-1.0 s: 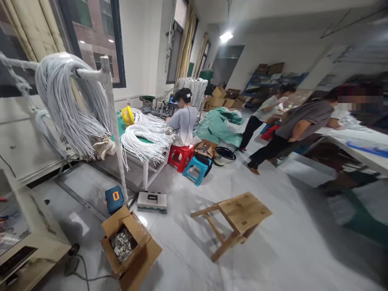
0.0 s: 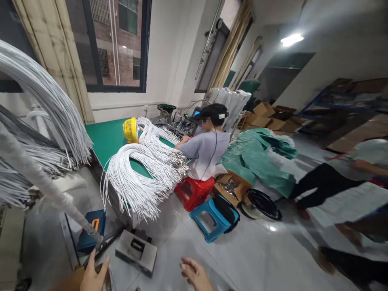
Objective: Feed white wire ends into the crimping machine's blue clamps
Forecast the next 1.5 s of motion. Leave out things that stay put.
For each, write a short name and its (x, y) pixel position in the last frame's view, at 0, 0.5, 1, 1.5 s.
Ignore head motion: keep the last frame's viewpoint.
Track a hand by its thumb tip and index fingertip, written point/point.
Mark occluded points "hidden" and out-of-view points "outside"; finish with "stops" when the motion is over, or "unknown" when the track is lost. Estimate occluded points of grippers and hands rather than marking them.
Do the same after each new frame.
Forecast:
left hand: (106, 254)/(97, 249) (139, 177)/(131, 178) (138, 154)/(137, 157) (133, 149)/(134, 150)
right hand: (180, 263)/(177, 261) (146, 154)/(145, 153) (131, 144)/(133, 149) (133, 146)/(135, 151)

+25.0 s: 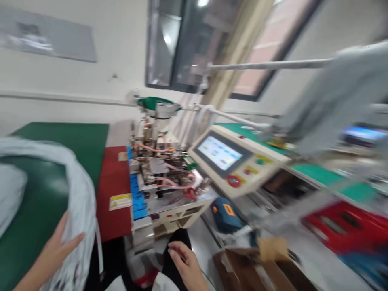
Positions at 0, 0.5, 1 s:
slimmer bundle of white wires: hidden (75, 202) (77, 192)
right hand: (172, 250)/(168, 250) (93, 222)/(97, 211) (85, 209)/(88, 211)

